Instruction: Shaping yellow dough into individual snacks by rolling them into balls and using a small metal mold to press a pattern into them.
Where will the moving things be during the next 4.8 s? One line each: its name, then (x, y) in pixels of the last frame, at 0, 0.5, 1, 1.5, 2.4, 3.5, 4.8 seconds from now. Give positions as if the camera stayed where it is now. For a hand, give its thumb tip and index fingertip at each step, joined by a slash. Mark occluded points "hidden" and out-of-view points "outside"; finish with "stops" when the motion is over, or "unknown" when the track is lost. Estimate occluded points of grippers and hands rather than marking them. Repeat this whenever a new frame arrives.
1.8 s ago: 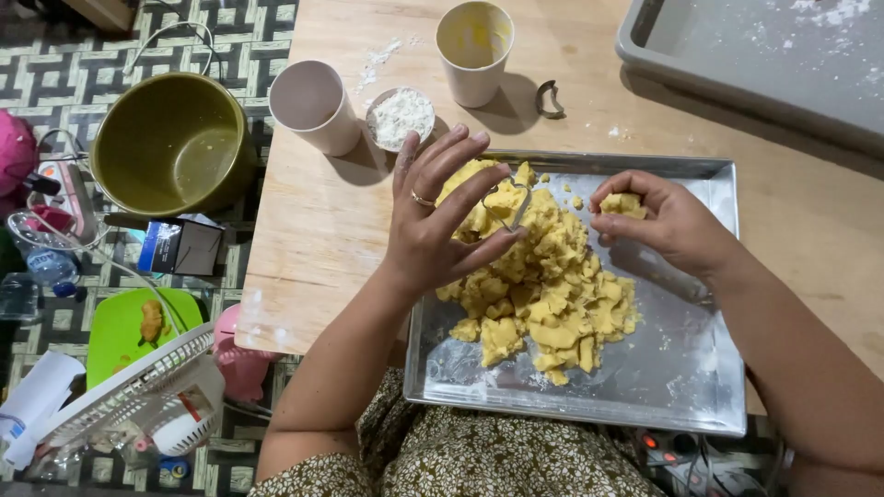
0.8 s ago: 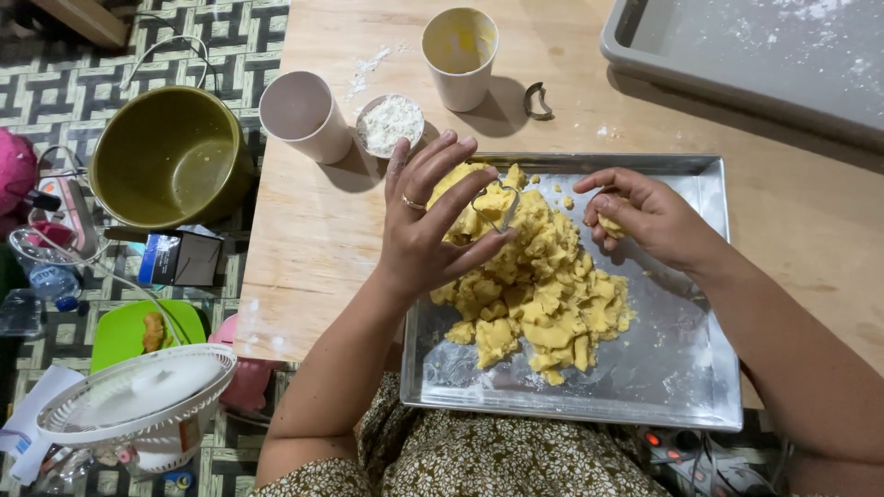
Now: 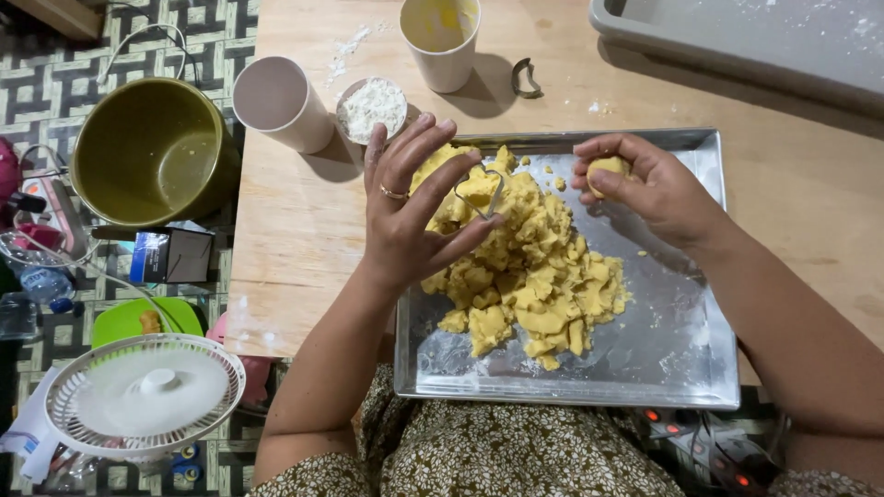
small ball of yellow dough: (606, 171) (603, 175) (594, 186) (595, 173) (622, 191) (620, 188) (613, 172)
right hand: (595, 179)/(582, 152) (603, 174)/(579, 150) (587, 204)/(567, 181) (588, 193)/(572, 150) (594, 177)/(578, 145) (611, 146)/(599, 176) (594, 185)/(581, 153)

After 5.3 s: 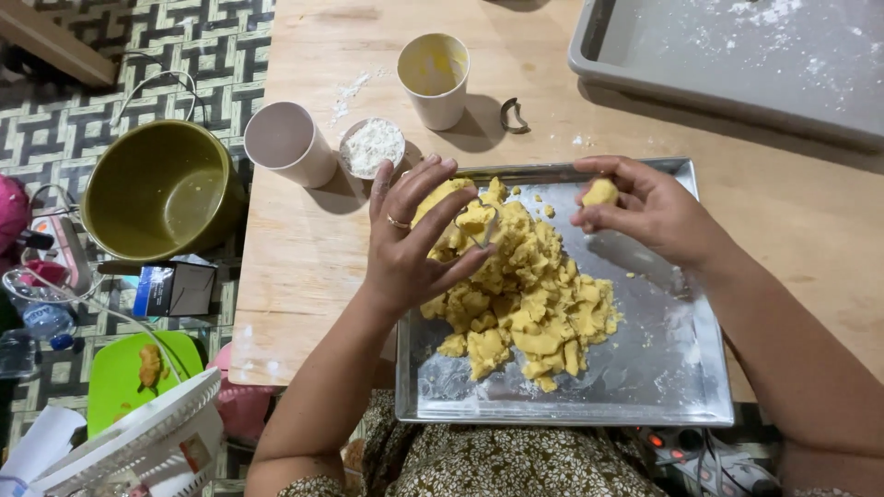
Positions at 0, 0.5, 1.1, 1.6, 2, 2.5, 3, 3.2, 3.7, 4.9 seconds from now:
small ball of yellow dough: (599, 193) (680, 244) (654, 258) (612, 217) (626, 194) (627, 206) (626, 196) (624, 195) (622, 205) (627, 200)
small metal cutter mold: (478, 224) (488, 246) (483, 235) (485, 235) (486, 229) (484, 228) (490, 236) (490, 236) (489, 237) (483, 220)
left hand: (496, 244)/(474, 194) (501, 266)/(482, 215) (497, 252)/(475, 206) (496, 253)/(478, 207) (500, 250)/(480, 201) (500, 248)/(479, 199) (506, 255)/(484, 207) (505, 256)/(485, 207) (506, 256)/(486, 208) (496, 240)/(481, 190)
right hand: (591, 220)/(579, 165) (695, 244)/(662, 214) (643, 273)/(626, 232) (597, 234)/(583, 204) (638, 188)/(612, 173) (629, 196)/(609, 188) (621, 209)/(608, 180) (620, 217)/(608, 174) (621, 201)/(601, 189) (604, 219)/(601, 183)

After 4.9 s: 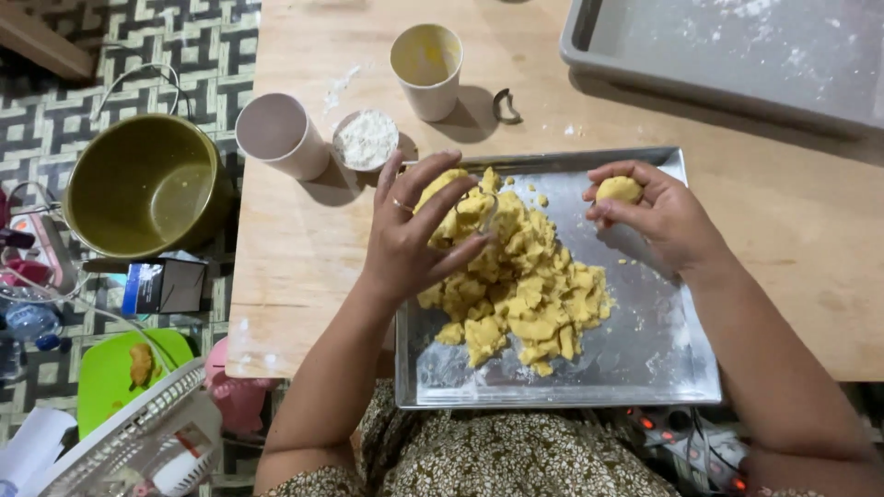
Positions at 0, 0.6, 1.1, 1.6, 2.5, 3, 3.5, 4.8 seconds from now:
small ball of yellow dough: (617, 191) (617, 198) (610, 208) (603, 226) (618, 227) (601, 216) (591, 213) (591, 207)
small metal cutter mold: (478, 211) (485, 220) (488, 220) (483, 218) (490, 226) (489, 224) (484, 220) (489, 217)
left hand: (490, 231)/(475, 182) (498, 241)/(485, 189) (498, 243)/(487, 190) (493, 240)/(480, 187) (503, 246)/(490, 195) (500, 245)/(489, 195) (498, 241)/(485, 190) (498, 240)/(487, 187)
right hand: (595, 210)/(592, 174) (594, 210)/(590, 191) (583, 229)/(578, 216) (586, 219)/(574, 219) (593, 221)/(575, 214) (592, 217)/(574, 205) (588, 221)/(567, 191) (585, 224)/(568, 185)

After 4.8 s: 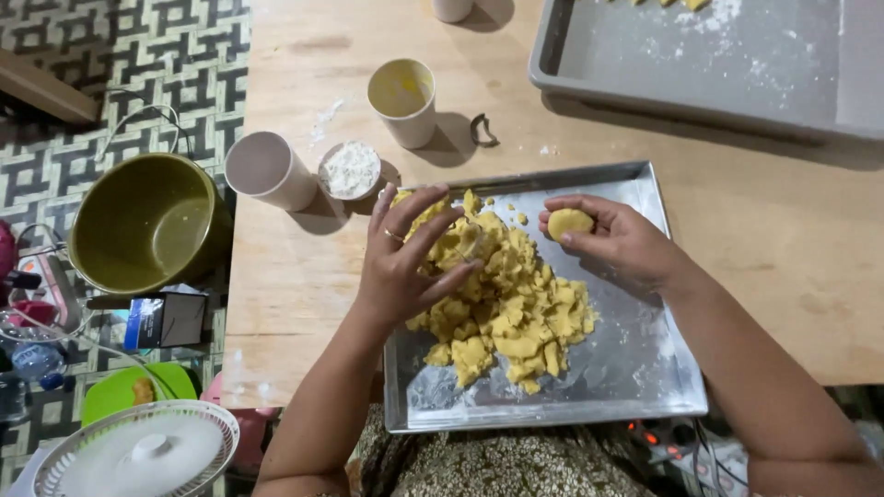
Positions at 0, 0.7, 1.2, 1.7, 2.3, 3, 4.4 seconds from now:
small metal cutter mold: (467, 239) (469, 248) (468, 243) (470, 247) (468, 252) stops
left hand: (477, 260)/(463, 212) (479, 268)/(465, 220) (476, 263)/(464, 216) (480, 270)/(466, 221) (478, 273)/(466, 225) stops
right hand: (564, 240)/(546, 204) (564, 250)/(544, 214) (561, 251)/(548, 209) (559, 262)/(545, 217) (558, 258)/(543, 217) (555, 251)/(546, 232) (570, 239)/(540, 212)

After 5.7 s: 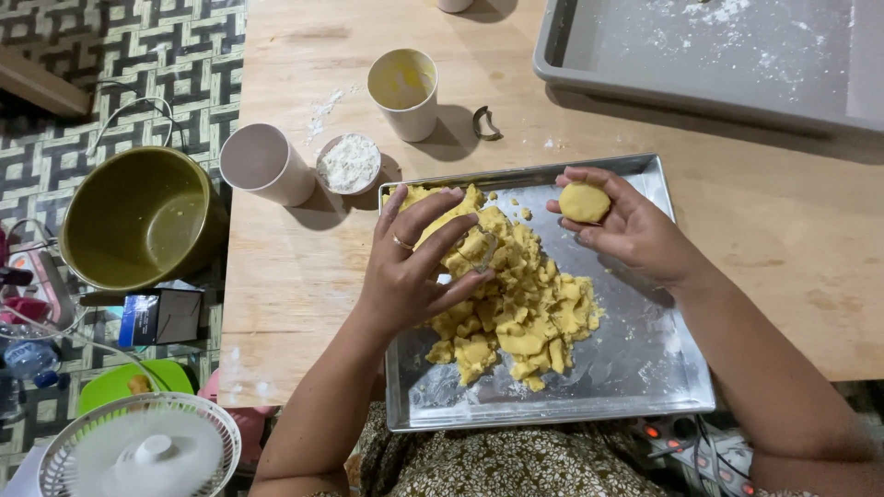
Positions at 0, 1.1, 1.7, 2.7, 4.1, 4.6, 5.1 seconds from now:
small ball of yellow dough: (584, 202) (611, 196) (603, 197) (603, 212) (610, 183) (607, 201) (601, 190)
right hand: (578, 240)/(566, 177) (627, 172)/(596, 176) (595, 207)/(582, 180) (589, 208)/(578, 199) (595, 208)/(596, 161) (589, 210)/(586, 185) (613, 183)/(590, 163)

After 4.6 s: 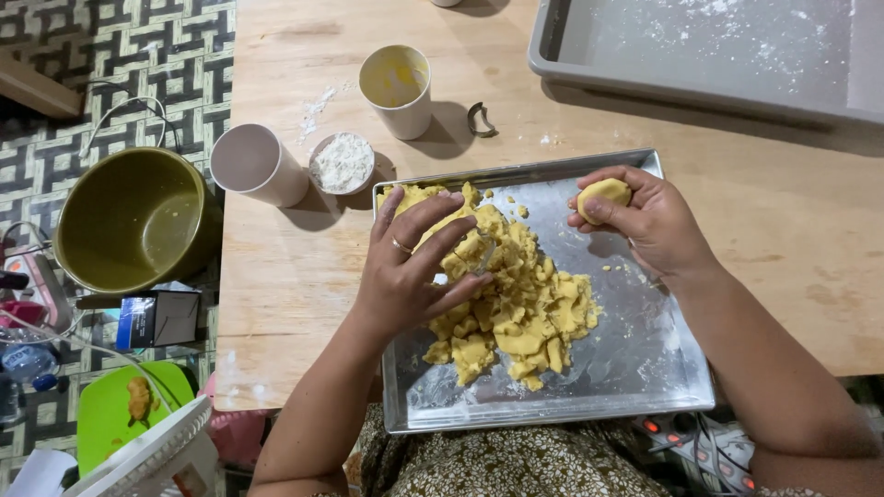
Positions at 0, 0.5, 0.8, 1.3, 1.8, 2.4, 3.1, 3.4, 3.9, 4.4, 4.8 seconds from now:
small ball of yellow dough: (604, 197) (597, 186) (591, 193) (597, 193) (592, 194) (590, 195) (591, 196) (583, 195) (587, 198) (614, 184) (565, 210)
small metal cutter mold: (475, 250) (477, 250) (487, 248) (601, 200) (594, 197) (582, 198) (591, 200) (588, 200) (583, 200) (616, 189) (570, 214)
left hand: (487, 272)/(476, 224) (489, 273)/(476, 225) (497, 267)/(487, 219) (591, 225)/(620, 178) (581, 222)/(619, 174) (583, 223)/(594, 172) (586, 224)/(601, 184) (596, 224)/(605, 178) (591, 217)/(603, 177) (516, 209)/(506, 156) (398, 217)/(385, 186)
right hand: (585, 207)/(581, 181) (609, 179)/(586, 158) (596, 188)/(578, 163) (638, 159)/(593, 161) (640, 158)/(585, 168) (634, 161)/(579, 170) (634, 162)/(576, 171) (625, 167)/(577, 175) (629, 164)/(585, 171) (616, 188)/(601, 163) (566, 212)/(553, 205)

